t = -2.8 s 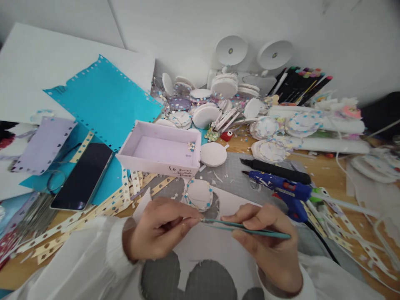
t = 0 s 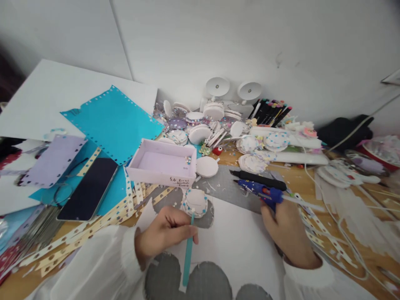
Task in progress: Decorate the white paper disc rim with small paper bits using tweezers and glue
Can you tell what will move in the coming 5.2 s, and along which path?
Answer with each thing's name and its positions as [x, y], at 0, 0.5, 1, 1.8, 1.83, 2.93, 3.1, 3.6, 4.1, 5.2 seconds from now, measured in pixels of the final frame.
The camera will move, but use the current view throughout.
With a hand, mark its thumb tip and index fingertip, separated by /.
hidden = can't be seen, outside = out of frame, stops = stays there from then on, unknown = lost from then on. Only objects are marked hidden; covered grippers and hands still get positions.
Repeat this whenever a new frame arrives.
teal tweezers: [189, 252] [186, 251] [186, 253] [185, 251] [185, 251] [184, 250] [184, 251] [189, 255] hidden [240, 217]
blue hot glue gun: [265, 193] [250, 215] [249, 216] [246, 215] [245, 215] [266, 193] stops
tiny pale paper bit: hidden [199, 214] [202, 219] [200, 219] [199, 219] [198, 217] [197, 217] hidden hidden [206, 210]
left hand: [200, 229]/[194, 248] [201, 233]/[189, 252] [198, 236]/[181, 252] [198, 236]/[178, 250] [197, 236]/[179, 251] [199, 233]/[184, 254] [199, 235]/[184, 256] [198, 224]/[192, 247] [201, 228]/[195, 247] [196, 214]/[197, 212]
right hand: [263, 202]/[265, 200] [239, 215]/[240, 210] [235, 216]/[240, 213] [236, 218]/[240, 213] [236, 218]/[240, 213] [256, 195]/[261, 192] [259, 197]/[263, 194] [226, 249]/[225, 253] unknown

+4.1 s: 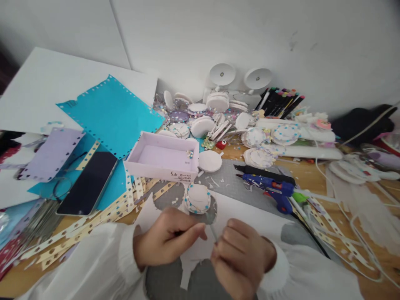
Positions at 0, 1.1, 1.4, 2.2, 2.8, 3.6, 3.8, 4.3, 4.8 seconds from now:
teal tweezers: hidden [246, 216] [244, 216] [243, 218] [262, 235] [215, 251] [218, 240] [216, 232] [234, 231]
left hand: [203, 226]/[196, 246] [198, 211]/[199, 209] [197, 210]/[199, 209] [198, 212]/[200, 210] [196, 208]/[200, 205] [184, 206]/[199, 200] [186, 213]/[206, 205] [182, 205]/[197, 202] [181, 205]/[193, 205]

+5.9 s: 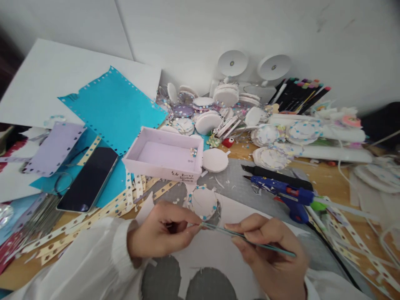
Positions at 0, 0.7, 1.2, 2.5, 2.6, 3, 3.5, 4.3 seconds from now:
teal tweezers: [249, 240] [220, 251] [195, 267] [195, 265] [195, 265] [195, 267] [195, 267] [196, 287]
blue hot glue gun: [289, 193] [289, 193] [289, 193] [263, 220] [263, 220] [264, 221] [263, 223] [283, 198]
left hand: [199, 227]/[204, 230] [202, 242]/[206, 271] [200, 227]/[176, 268] [206, 251]/[177, 264] [206, 251]/[176, 262] [206, 251]/[175, 261] [208, 252]/[175, 258] [202, 231]/[175, 272]
right hand: [238, 237]/[250, 246] [224, 262]/[212, 266] unknown

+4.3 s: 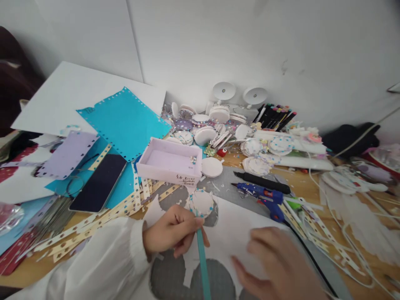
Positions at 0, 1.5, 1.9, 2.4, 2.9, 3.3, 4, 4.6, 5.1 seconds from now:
teal tweezers: [203, 260] [239, 239] [236, 242] [238, 239] [255, 227] [255, 231] [257, 227] [257, 231] [256, 228]
left hand: [206, 217]/[185, 253] [208, 209]/[205, 222] [208, 211]/[206, 223] [208, 211]/[205, 224] [206, 211]/[204, 222] [207, 211]/[205, 222] [207, 211]/[206, 222] [207, 212]/[206, 224] [207, 214]/[205, 226]
right hand: [240, 249]/[246, 244] [234, 235]/[250, 247] [232, 236]/[243, 258] [231, 236]/[244, 252] [243, 214]/[247, 225] [241, 219]/[246, 228] [245, 216]/[251, 226] [242, 220]/[248, 230] [242, 217]/[248, 227]

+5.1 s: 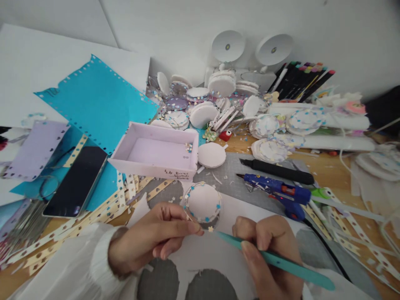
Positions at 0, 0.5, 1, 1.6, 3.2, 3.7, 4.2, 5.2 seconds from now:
teal tweezers: [272, 258] [273, 259] [309, 239] [324, 281] [278, 253] [275, 252] [246, 266] [224, 254]
white paper disc with blue-dotted rim: [203, 203] [203, 205] [203, 201] [198, 192] [200, 195] stops
left hand: [199, 225]/[198, 239] [201, 225]/[200, 237] [201, 218]/[203, 232] [207, 216]/[202, 223] unknown
right hand: [249, 237]/[258, 253] [250, 237]/[260, 255] [278, 214]/[297, 232] [299, 256]/[307, 262] [255, 232]/[266, 238] [252, 233]/[261, 240] [227, 255]/[229, 259] [215, 248]/[220, 268]

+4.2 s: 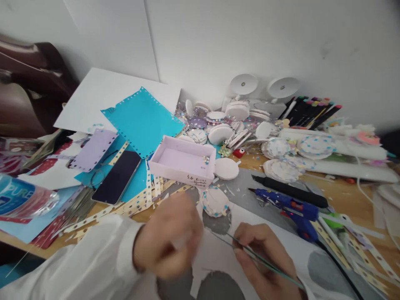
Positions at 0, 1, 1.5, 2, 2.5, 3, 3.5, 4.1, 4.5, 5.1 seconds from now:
teal tweezers: [256, 257] [238, 242] [246, 242] [241, 242] [233, 241] [241, 244] [246, 244] [249, 243] [248, 237] [259, 232]
tiny cream paper bit: hidden [202, 218] [207, 219] [194, 209] [194, 219] [203, 221] [205, 221] [205, 224] [207, 225] [216, 215]
left hand: [192, 208]/[192, 222] [186, 194]/[186, 212] [204, 222]/[207, 225] [194, 207]/[192, 216] [191, 222]/[184, 225] [201, 228]/[205, 220] [201, 223]/[207, 225] [201, 225]/[206, 226] [203, 227]/[209, 230] [192, 215]/[193, 221]
right hand: [240, 248]/[242, 248] [229, 241]/[235, 248] [238, 238]/[246, 249] [231, 238]/[239, 247] [225, 239]/[229, 248] [232, 241]/[240, 253] [236, 240]/[247, 249] [235, 240]/[250, 247] [238, 237]/[256, 244] [245, 227]/[263, 239]

